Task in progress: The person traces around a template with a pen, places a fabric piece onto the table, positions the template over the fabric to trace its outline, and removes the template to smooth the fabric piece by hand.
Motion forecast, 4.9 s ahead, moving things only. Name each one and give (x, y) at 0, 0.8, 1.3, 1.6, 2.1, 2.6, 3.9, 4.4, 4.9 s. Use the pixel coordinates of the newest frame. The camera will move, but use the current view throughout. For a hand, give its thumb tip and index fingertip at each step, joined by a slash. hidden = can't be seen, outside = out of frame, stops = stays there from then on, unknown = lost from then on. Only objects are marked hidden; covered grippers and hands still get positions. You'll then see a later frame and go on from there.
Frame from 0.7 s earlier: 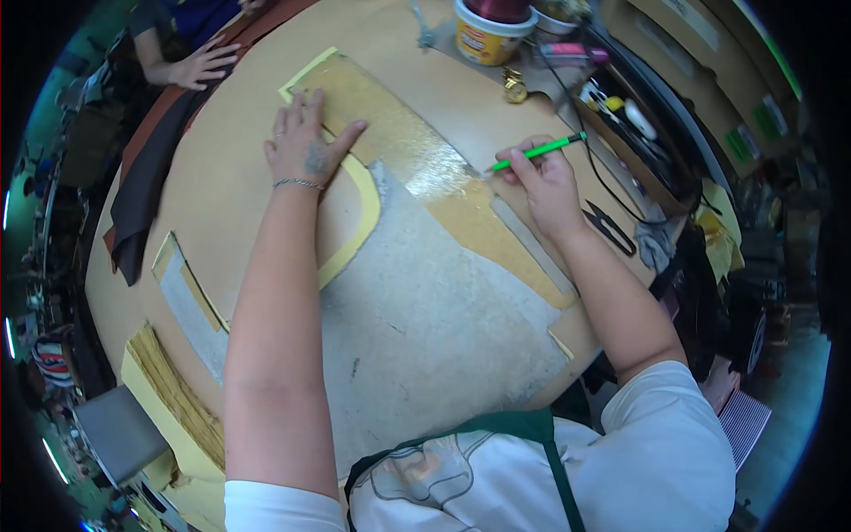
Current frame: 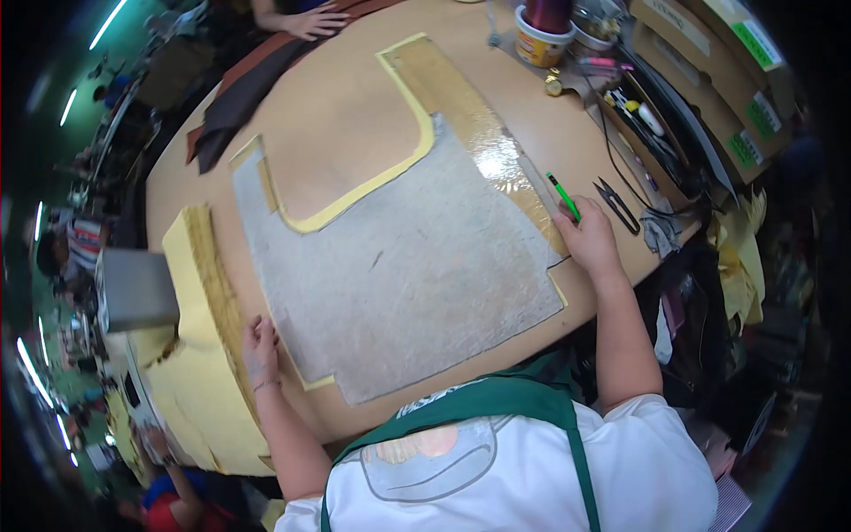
green pen: (564, 197) (595, 204) (613, 186) (649, 198) (631, 199) (642, 207) (578, 151) (616, 166) (616, 166)
gray U-shaped template with taped edge: (406, 273) (423, 295) (420, 300) (410, 314) (409, 312) (325, 362) (193, 408) stops
yellow U-shaped fabric piece: (366, 190) (366, 190) (366, 190) (366, 190) (366, 190) (366, 190) (366, 190) (426, 292) (417, 280)
left hand: (263, 318)/(260, 315) (295, 331)/(288, 330) (292, 331)/(285, 315) (290, 335)/(282, 323) (280, 322)/(276, 317) (218, 397)/(190, 370) (226, 400)/(204, 394) (311, 309)/(275, 295) (281, 315)/(261, 302)
right hand: (559, 216)/(566, 208) (572, 230)/(595, 216) (588, 235)/(583, 200) (608, 262)/(609, 190) (597, 265)/(604, 195) (580, 259)/(571, 202) (569, 179)/(573, 159) (533, 246)/(543, 226) (727, 259)/(741, 252)

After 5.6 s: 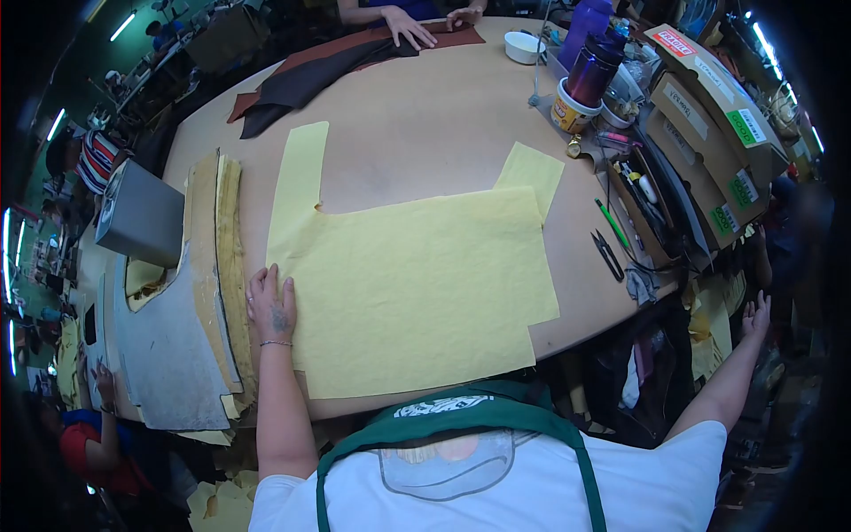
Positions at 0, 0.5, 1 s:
right hand: (761, 290)/(765, 295) (685, 264)/(693, 256) (523, 146)/(532, 142)

